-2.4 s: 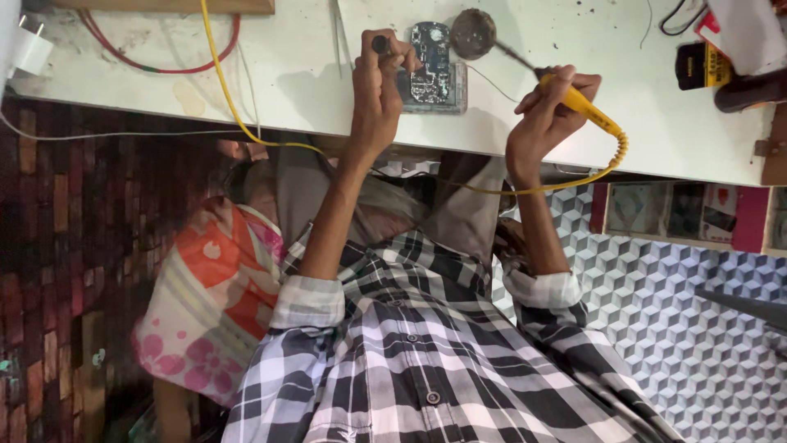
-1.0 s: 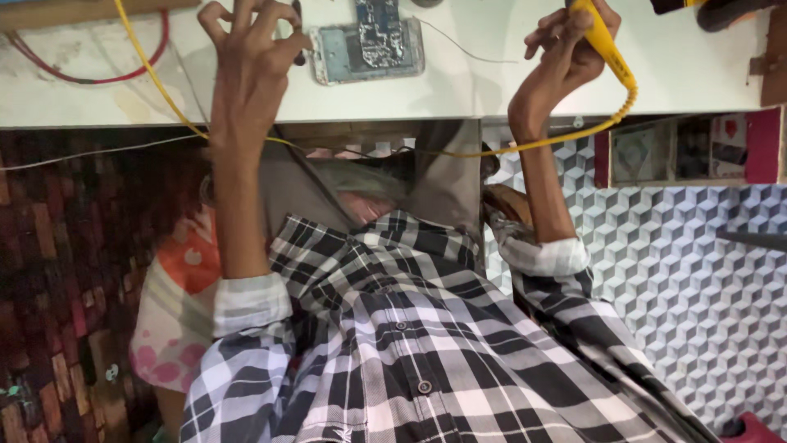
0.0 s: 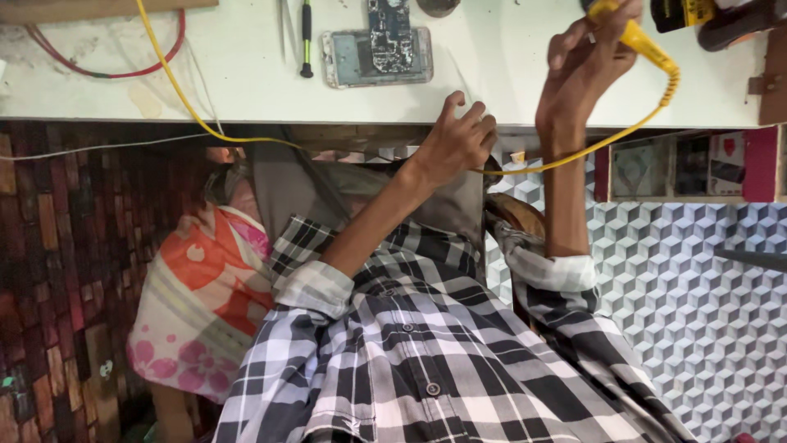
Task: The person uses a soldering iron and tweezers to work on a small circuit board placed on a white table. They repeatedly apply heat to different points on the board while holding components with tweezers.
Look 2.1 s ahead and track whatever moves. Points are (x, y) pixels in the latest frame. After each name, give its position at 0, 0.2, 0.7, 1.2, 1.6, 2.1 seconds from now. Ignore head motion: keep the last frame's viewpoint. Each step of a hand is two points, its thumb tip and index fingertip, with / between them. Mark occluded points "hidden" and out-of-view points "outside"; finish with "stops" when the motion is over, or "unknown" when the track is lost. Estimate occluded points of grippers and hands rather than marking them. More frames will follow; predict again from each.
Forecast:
yellow soldering iron: (621, 25) (649, 29) (582, 52) (528, 84) stops
left hand: (484, 133)/(482, 133) (469, 106)/(477, 104) (315, 36)/(327, 26) (347, 60)/(357, 54) (348, 65)/(360, 62) (353, 72)/(361, 67)
right hand: (626, 21)/(603, 16) (648, 18)/(617, 24) (584, 42)/(566, 47) (543, 69)/(522, 75) stops

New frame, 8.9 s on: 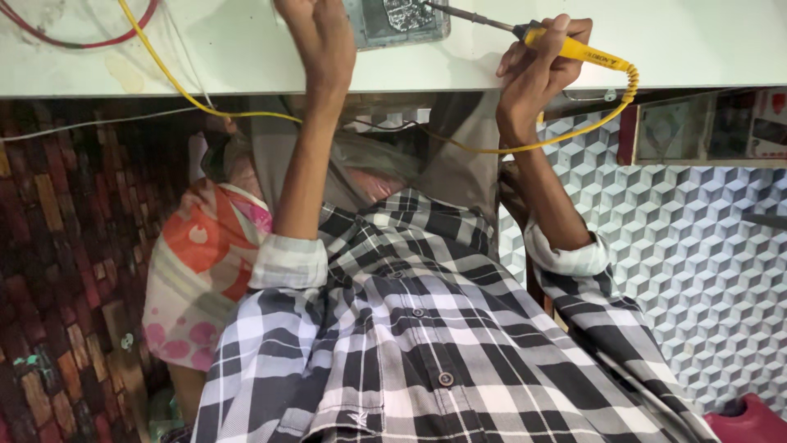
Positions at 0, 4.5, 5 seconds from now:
yellow soldering iron: (556, 43) (508, 60) outside
right hand: (565, 26)/(549, 33) (490, 34)/(497, 46) (498, 12)/outside

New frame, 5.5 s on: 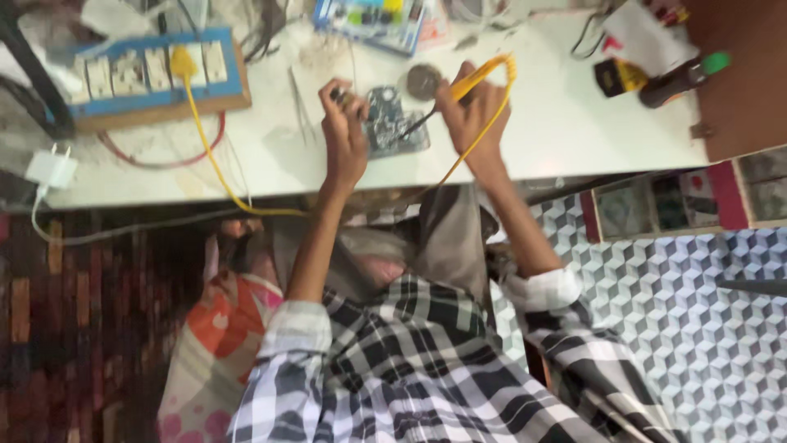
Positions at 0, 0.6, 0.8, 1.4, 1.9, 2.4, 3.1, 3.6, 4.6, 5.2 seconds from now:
yellow soldering iron: (457, 90) (463, 101) (466, 101) (463, 93) (461, 92) (462, 100) (454, 105) (454, 114) (449, 97) (505, 142)
green and black screwdriver: (343, 101) (349, 110) (352, 104) (348, 109) (354, 112) (353, 115) (355, 114) (356, 114) (358, 109) (341, 110)
left hand: (353, 102)/(348, 87) (360, 107)/(354, 96) (363, 104)/(356, 91) (360, 105)/(356, 102) (363, 109)/(360, 108) (365, 109)/(361, 104) (367, 111)/(363, 110) (367, 108)/(364, 104) (366, 110)/(361, 96) (349, 106)/(346, 99)
right hand: (438, 95)/(446, 96) (445, 94)/(466, 66) (445, 98)/(454, 91) (445, 103)/(445, 101) (438, 105)/(442, 94) (440, 109)/(446, 99) (428, 116)/(436, 102) (432, 109)/(444, 118) (425, 101)/(436, 101) (508, 126)/(504, 137)

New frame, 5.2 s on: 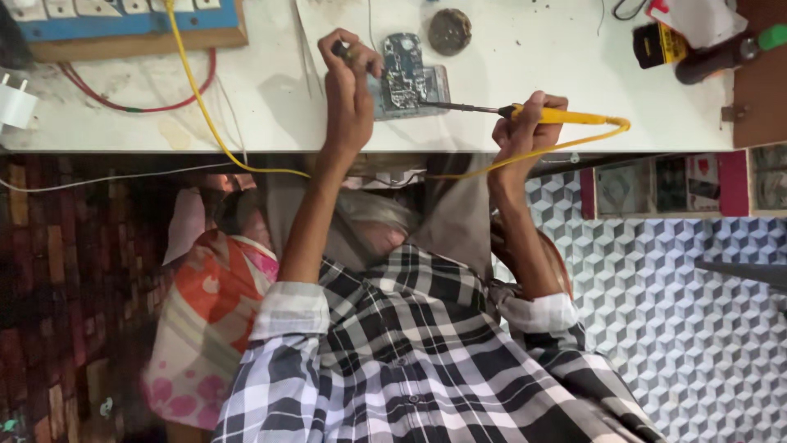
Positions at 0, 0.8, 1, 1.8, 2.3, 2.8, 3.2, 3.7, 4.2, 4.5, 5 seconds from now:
yellow soldering iron: (535, 114) (520, 116) (518, 116) (499, 77) (485, 85) (553, 112) (532, 102) (524, 119) (525, 117) (521, 122) (530, 112)
green and black screwdriver: (349, 54) (344, 51) (345, 49) (355, 58) (367, 40) (359, 38) (360, 38) (360, 56) (351, 46) (345, 53) (348, 35)
left hand: (360, 51)/(356, 41) (355, 50)/(349, 30) (358, 51)/(351, 30) (366, 56)/(363, 37) (379, 47)/(365, 15) (367, 50)/(356, 11) (369, 44)/(362, 16) (375, 47)/(364, 24) (363, 54)/(356, 40) (359, 54)/(355, 48) (362, 43)/(357, 34)
right hand: (542, 96)/(534, 108) (520, 104)/(517, 109) (516, 103)/(515, 107) (479, 58)/(487, 73) (457, 72)/(474, 79) (558, 106)/(541, 102) (543, 92)/(523, 93) (523, 103)/(519, 100) (522, 115)/(517, 107) (516, 127)/(512, 119) (518, 116)/(526, 113)

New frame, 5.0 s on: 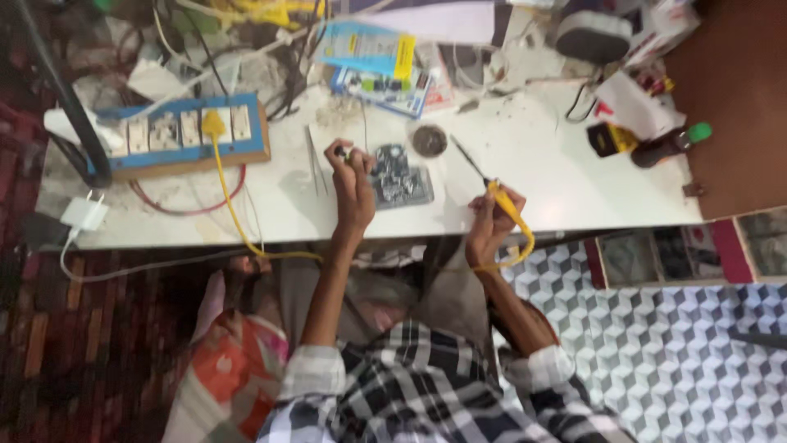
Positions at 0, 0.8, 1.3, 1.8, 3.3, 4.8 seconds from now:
yellow soldering iron: (500, 197) (505, 192) (505, 187) (516, 192) (503, 210) (496, 192)
green and black screwdriver: (348, 156) (348, 179) (351, 156) (366, 155) (355, 189) (351, 200)
small blue circuit board: (392, 172) (385, 171) (394, 172) (404, 175) (388, 174) (386, 189)
left hand: (358, 161)/(355, 155) (362, 178)/(346, 163) (356, 153)/(353, 143) (386, 163)/(377, 150) (380, 151)/(374, 163) (361, 200)/(345, 198)
right hand: (491, 201)/(498, 198) (500, 186)/(503, 184) (504, 183)/(502, 182) (514, 185)/(511, 185) (501, 201)/(499, 198) (498, 186)/(490, 182)

